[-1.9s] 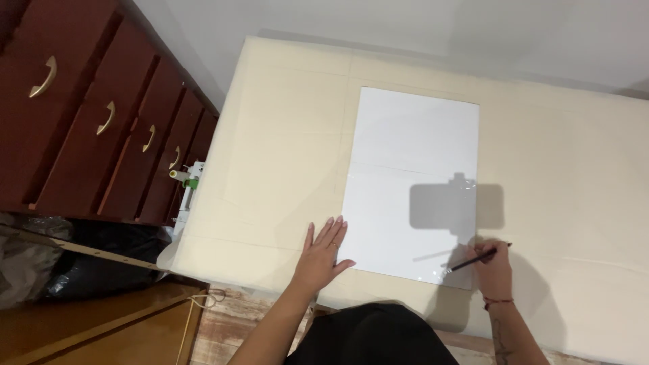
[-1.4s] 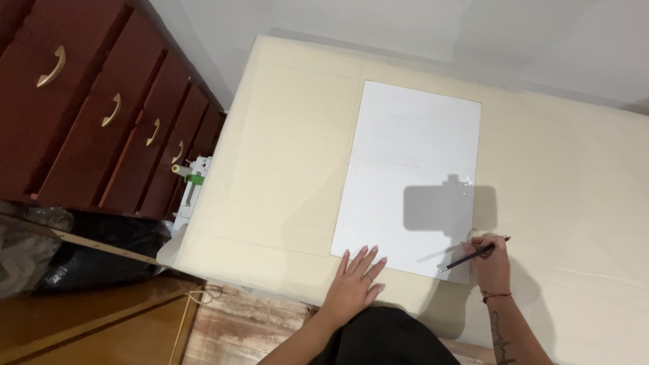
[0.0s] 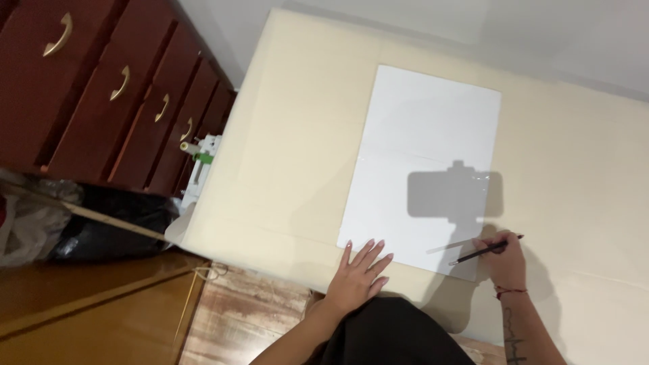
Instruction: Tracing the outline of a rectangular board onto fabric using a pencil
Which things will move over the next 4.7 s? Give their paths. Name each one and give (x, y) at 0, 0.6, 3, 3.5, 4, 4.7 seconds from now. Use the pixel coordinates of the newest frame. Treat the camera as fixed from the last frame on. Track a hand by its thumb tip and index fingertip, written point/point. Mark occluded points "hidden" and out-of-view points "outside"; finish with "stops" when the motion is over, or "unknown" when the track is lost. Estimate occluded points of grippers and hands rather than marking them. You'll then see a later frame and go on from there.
black pencil: (487, 250) (490, 252) (485, 137) (485, 136) (486, 136) (493, 131)
right hand: (476, 241)/(491, 243) (482, 245)/(496, 245) (477, 125)/(493, 126) (478, 126)/(493, 126) (481, 126)/(492, 124) (484, 123)/(497, 111)

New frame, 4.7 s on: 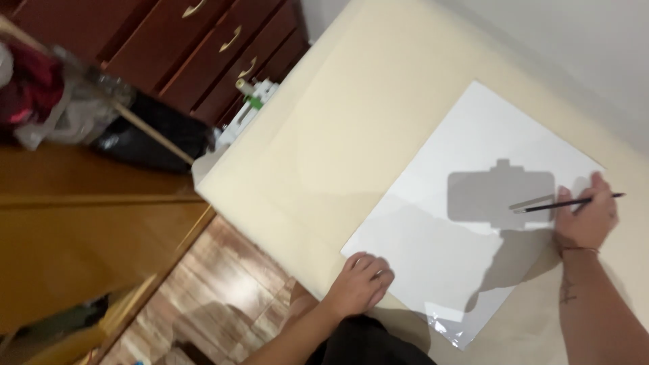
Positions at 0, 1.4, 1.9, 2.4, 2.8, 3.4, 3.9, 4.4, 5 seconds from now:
black pencil: (570, 203) (563, 201) (558, 202) (434, 242) (391, 246) (398, 241) (434, 202) (471, 155) (503, 107)
left hand: (383, 279)/(387, 280) (395, 287)/(401, 256) (395, 288)/(403, 255) (399, 292)/(402, 261) (399, 291)/(393, 268) (399, 292)/(398, 266) (400, 294)/(402, 260) (398, 294)/(401, 259) (395, 273)/(401, 254)
right hand: (564, 190)/(588, 183) (562, 187)/(598, 171) (557, 189)/(591, 174) (396, 235)/(389, 231) (361, 249)/(358, 250) (368, 240)/(367, 242) (402, 199)/(399, 198) (437, 151)/(436, 153) (472, 101)/(469, 102)

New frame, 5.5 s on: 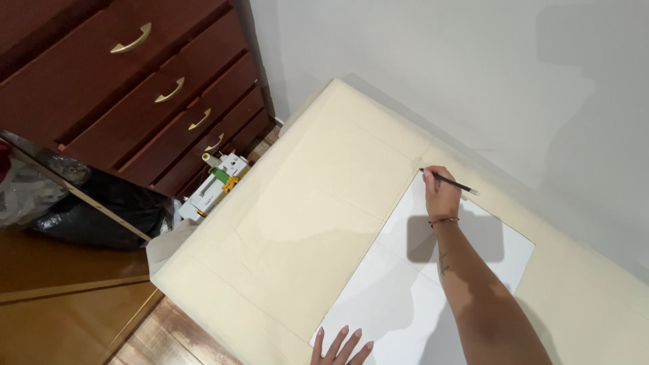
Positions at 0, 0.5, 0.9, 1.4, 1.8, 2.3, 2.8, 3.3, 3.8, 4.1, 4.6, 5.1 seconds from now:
black pencil: (449, 181) (454, 355) outside outside outside outside outside outside outside outside outside outside
left hand: (372, 364)/(372, 339) outside/(374, 345) outside/(371, 346) (321, 342)/(357, 317) (320, 343)/(357, 318) (322, 344)/(357, 318) (321, 347)/(358, 318) (321, 350)/(357, 318) (326, 346)/(356, 318) (368, 324)/(362, 311) outside outside
right hand: (429, 172)/(424, 172) (429, 329)/(415, 323) (414, 358)/(401, 359) (412, 357)/(400, 358) (319, 359)/(320, 354) (314, 360)/(314, 356) outside outside outside outside outside outside

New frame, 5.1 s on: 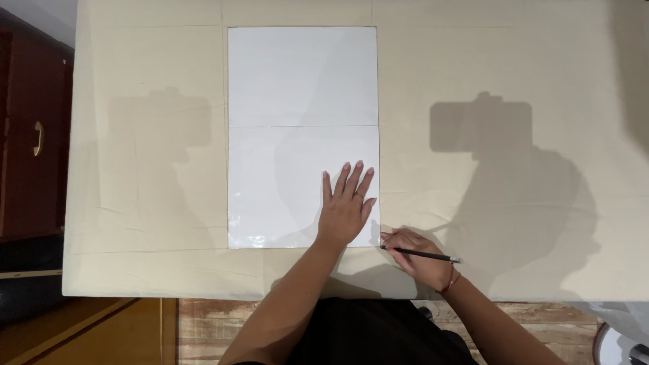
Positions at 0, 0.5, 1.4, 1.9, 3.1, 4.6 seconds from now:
black pencil: (420, 253) (420, 172) (410, 227) (413, 269) (385, 225) (406, 43)
left hand: (373, 199)/(372, 170) (377, 230)/(373, 170) (376, 233)/(372, 170) (374, 235)/(372, 170) (371, 98)/(366, 96) (374, 90)/(376, 70)
right hand: (387, 249)/(387, 247) (388, 164)/(387, 163) (384, 210)/(381, 206) (388, 249)/(384, 245) (356, 232)/(353, 240) (385, 32)/(384, 34)

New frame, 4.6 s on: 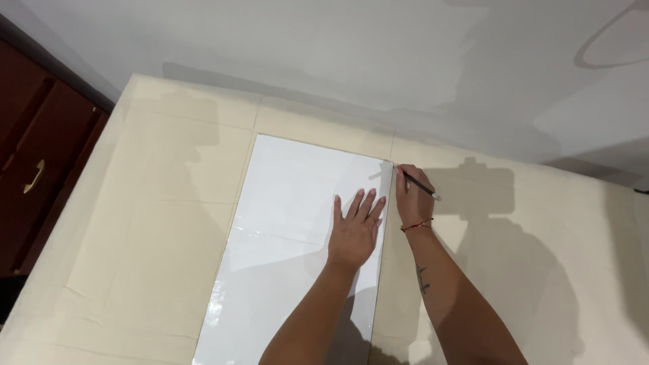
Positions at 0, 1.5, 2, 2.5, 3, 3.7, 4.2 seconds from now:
white rectangular board: (304, 253) (304, 253) (281, 258) (407, 322) (417, 290) (426, 314) (419, 304)
black pencil: (417, 182) (435, 363) (358, 349) outside outside outside (485, 351)
left hand: (381, 221)/(385, 199) (372, 214)/(372, 188) (193, 318)/(193, 284) (136, 309)/(134, 275) (256, 329)/(253, 299) outside outside
right hand: (399, 169)/(397, 169) (403, 349)/(379, 358) (337, 344)/(320, 353) outside outside outside/(510, 363) (477, 332)/(478, 314)

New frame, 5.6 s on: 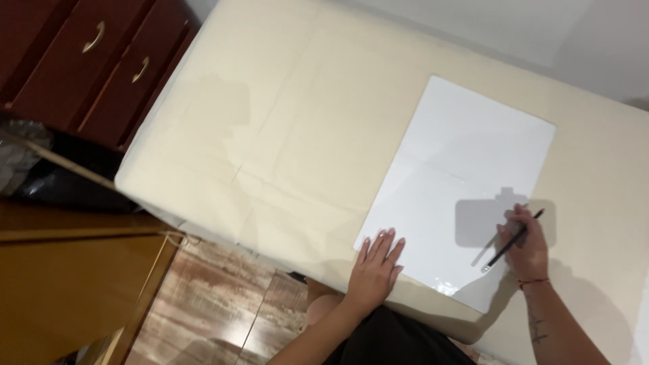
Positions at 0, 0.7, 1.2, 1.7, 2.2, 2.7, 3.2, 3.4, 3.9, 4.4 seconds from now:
black pencil: (512, 240) (514, 240) (513, 241) (508, 241) (507, 241) (509, 242) (512, 238) (492, 282) (396, 266) (390, 266)
left hand: (401, 264)/(403, 240) (398, 264)/(407, 247) (396, 262)/(406, 246) (397, 263)/(408, 245) (376, 231)/(393, 225) (361, 249)/(384, 217) (362, 249)/(383, 217) (364, 245)/(387, 214) stops
right hand: (501, 228)/(511, 219) (503, 229)/(511, 220) (502, 227)/(510, 219) (501, 227)/(507, 219) (502, 229)/(508, 219) (495, 229)/(508, 222) (503, 228)/(515, 217) (460, 244)/(445, 239) (365, 256)/(363, 253) (362, 255)/(360, 252)

